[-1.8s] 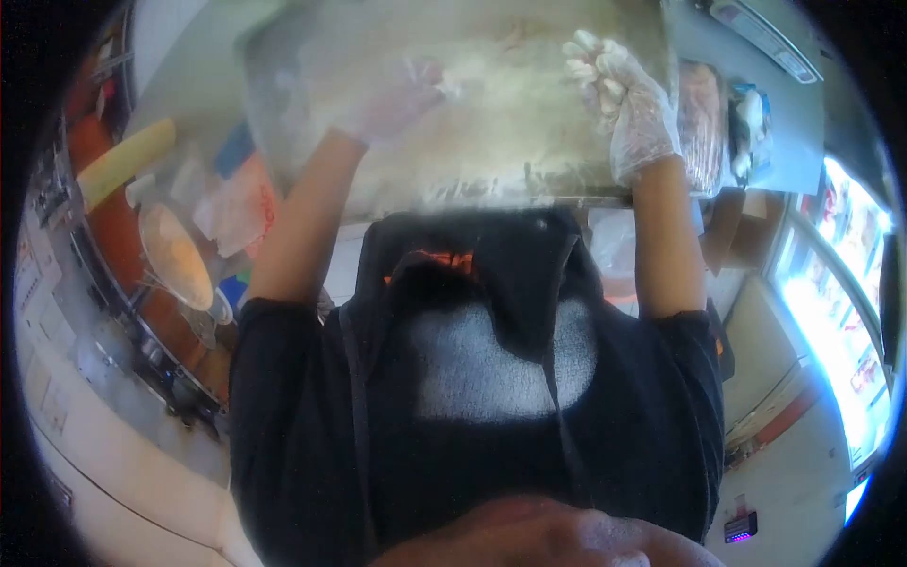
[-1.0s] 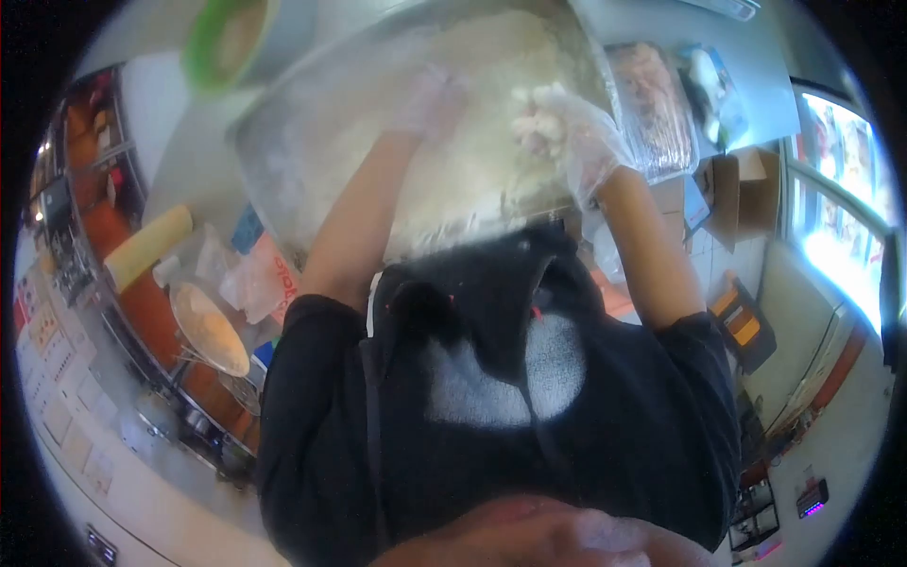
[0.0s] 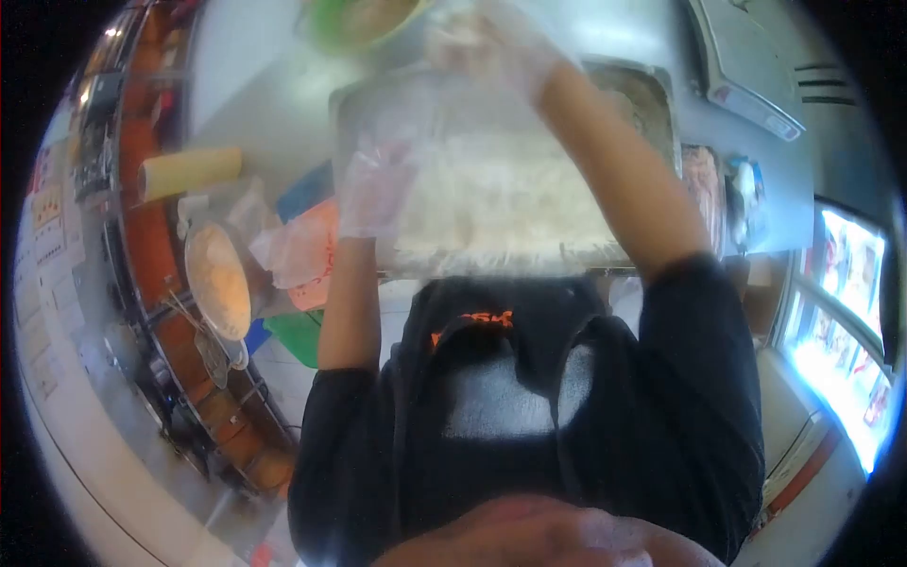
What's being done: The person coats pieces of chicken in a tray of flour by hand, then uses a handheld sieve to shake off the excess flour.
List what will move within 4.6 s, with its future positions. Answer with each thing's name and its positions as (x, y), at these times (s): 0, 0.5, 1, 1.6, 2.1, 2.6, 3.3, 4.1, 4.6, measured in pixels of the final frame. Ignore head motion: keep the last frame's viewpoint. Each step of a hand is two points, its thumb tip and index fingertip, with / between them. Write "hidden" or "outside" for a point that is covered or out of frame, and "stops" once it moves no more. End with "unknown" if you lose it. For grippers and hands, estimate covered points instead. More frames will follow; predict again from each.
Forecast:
handful of floured chicken pieces: (459, 43) (366, 28) stops
left hand: (412, 158)/(408, 142) (410, 195)/(406, 185) (429, 224)/(419, 211) (480, 245)/(491, 240) (429, 218)/(426, 203) (399, 200)/(395, 192) (458, 208)/(449, 166) (416, 187)/(404, 173) (416, 196)/(403, 189)
right hand: (477, 25)/(465, 22) (505, 118)/(495, 107) (538, 182)/(523, 159) (486, 244)/(489, 212) (517, 205)/(528, 194) (472, 203)/(461, 187) (550, 203)/(552, 197) (489, 161)/(485, 149) (522, 142)/(525, 131)

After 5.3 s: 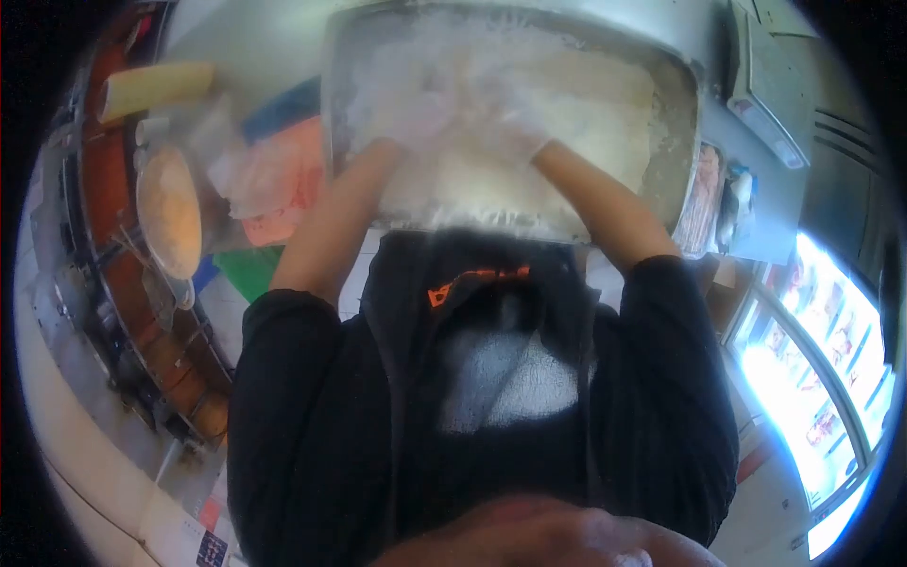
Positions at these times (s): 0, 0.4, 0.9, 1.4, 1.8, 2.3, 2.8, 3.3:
left hand: (453, 114)/(433, 108) (433, 187)/(416, 172) (510, 168)/(495, 170) (437, 137)/(428, 121) (423, 92)/(419, 79) (479, 64)/(465, 53) (476, 87)/(466, 87) (500, 112)/(491, 93)
right hand: (488, 104)/(490, 85) (573, 131)/(577, 117) (504, 186)/(488, 174) (543, 130)/(556, 99) (513, 120)/(505, 100) (510, 76)/(512, 65) (505, 96)/(502, 74) (552, 118)/(552, 118)

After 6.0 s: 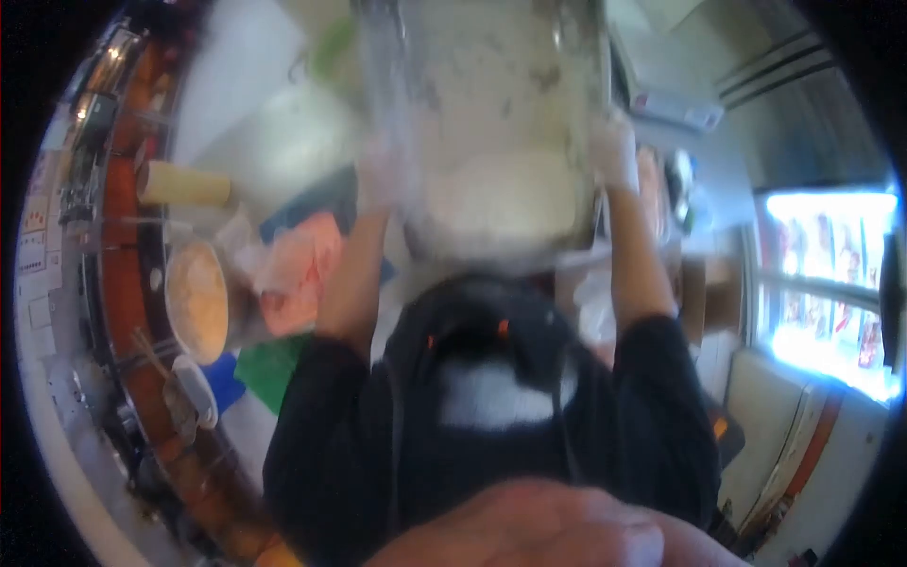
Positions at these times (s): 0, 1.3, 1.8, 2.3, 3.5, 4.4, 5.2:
large metal tray of flour: (496, 120) (497, 175) stops
small pale strainer: hidden hidden hidden (286, 333) (354, 188) (366, 170) hidden
left hand: (398, 156)/(399, 151) (419, 213)/(410, 209) (331, 395)/(326, 383) (400, 478)/(408, 469) (468, 455)/(484, 455) (485, 471)/(501, 469) (346, 433)/(350, 426)
right hand: (596, 139)/(594, 130) (470, 177)/(460, 166) (502, 152)/(493, 140) (345, 368)/(341, 365) (392, 219)/(394, 217) (387, 200)/(390, 196) (384, 387)/(382, 349)

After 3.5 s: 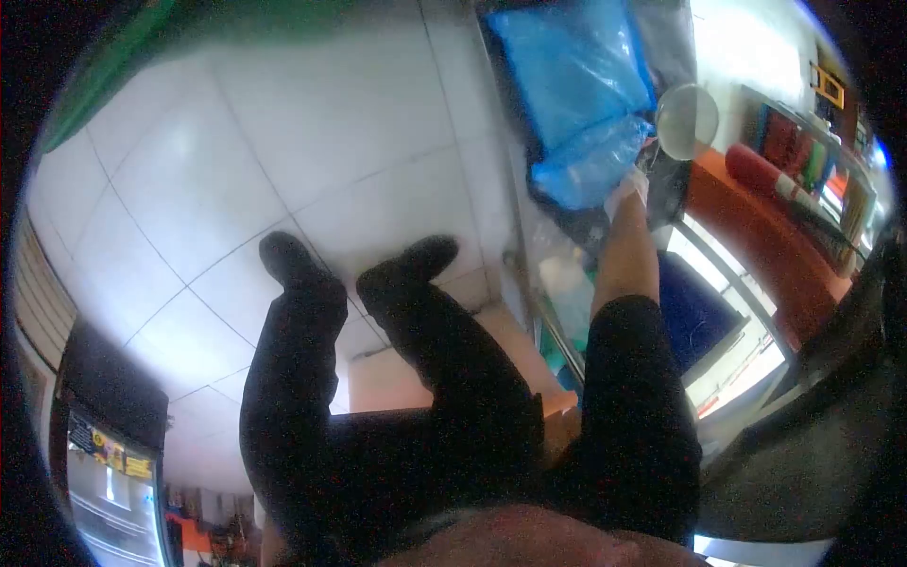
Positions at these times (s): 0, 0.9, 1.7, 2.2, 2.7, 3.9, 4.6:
large metal tray of flour: (704, 500) (704, 500) (704, 500) (704, 500) (704, 500) (700, 523) (709, 559)
large sieve with red handle: hidden hidden hidden outside (465, 528) hidden (737, 520)
small pale strainer: (686, 122) (714, 175) hidden hidden hidden hidden hidden
left hand: (259, 488)/(278, 496) (267, 515)/(286, 520) outside/(156, 530) outside/(635, 548) outside outside outside
right hand: (615, 165)/(614, 163) (662, 187)/(659, 185) outside/(565, 499) outside (437, 505)/(435, 502) outside (694, 540)/(696, 534)

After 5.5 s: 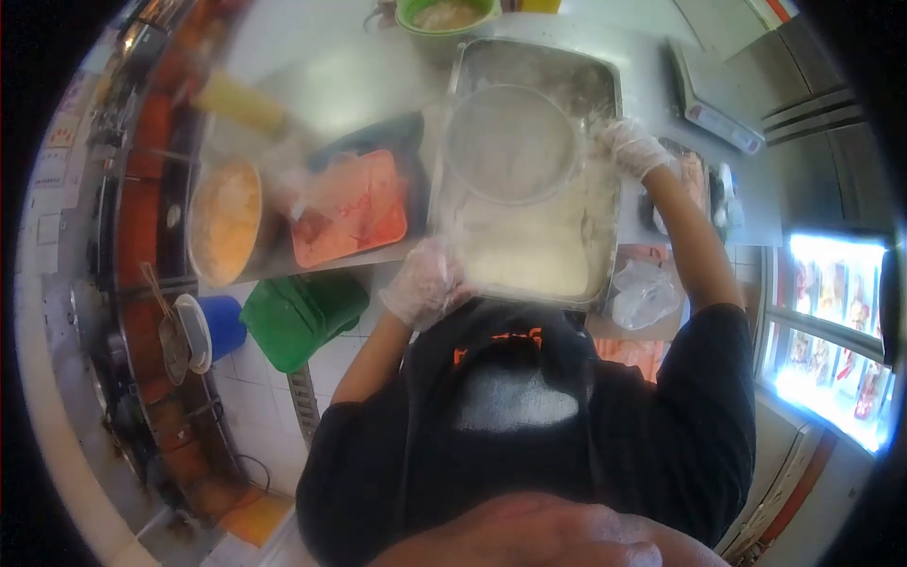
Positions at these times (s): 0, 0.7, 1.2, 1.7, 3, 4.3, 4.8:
large metal tray of flour: (527, 173) (530, 204) stops
large sieve with red handle: (512, 143) (527, 158) stops
left hand: (469, 281)/(453, 278) (504, 259)/(493, 257) (526, 230)/(518, 236) (551, 207)/(546, 216) (482, 235)/(471, 230) (509, 254)/(501, 252) (518, 230)/(502, 227)
right hand: (592, 147)/(602, 140) (549, 275)/(550, 264) (537, 240)/(532, 240) (562, 222)/(550, 210) (570, 199)/(561, 179) (543, 245)/(539, 243) (516, 225)/(505, 224)

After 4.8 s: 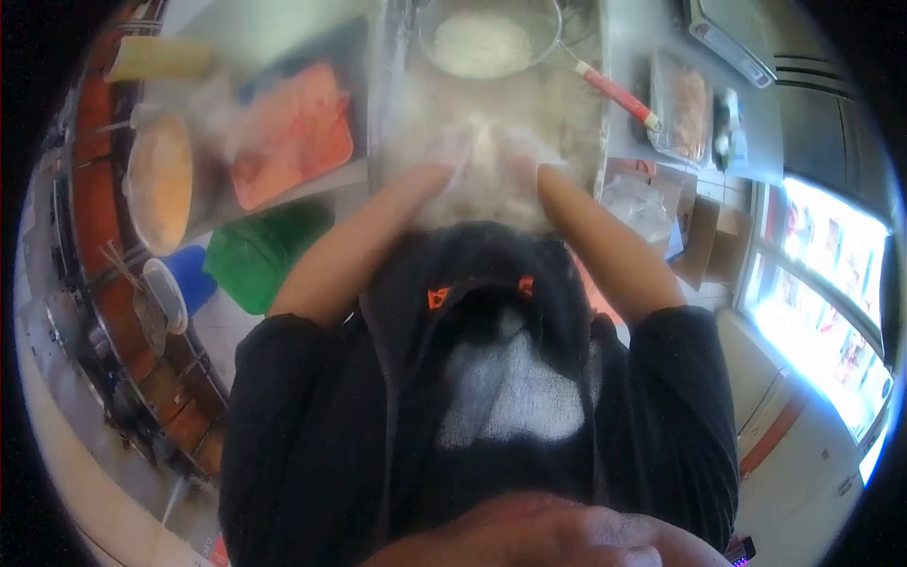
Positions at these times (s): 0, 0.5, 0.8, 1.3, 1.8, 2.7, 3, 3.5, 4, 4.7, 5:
large metal tray of flour: (488, 102) (493, 105) (496, 104) (496, 126) (486, 125) (490, 125) (489, 129) (480, 133) stops
left hand: (488, 142)/(469, 138) (428, 63)/(419, 49) (417, 79)/(405, 62) (431, 86)/(411, 76) (476, 178)/(458, 166) (414, 83)/(404, 74) (426, 101)/(411, 93) (477, 135)/(462, 140) (445, 158)/(432, 156) (444, 204)/(445, 185) (413, 159)/(421, 146)
right hand: (485, 137)/(471, 136) (526, 109)/(527, 110) (438, 126)/(451, 121) (445, 183)/(441, 168) (470, 183)/(474, 182) (426, 140)/(431, 134) (498, 147)/(508, 136) (496, 156)/(502, 143) (508, 188)/(507, 185) (440, 192)/(433, 183) (430, 178)/(417, 166)

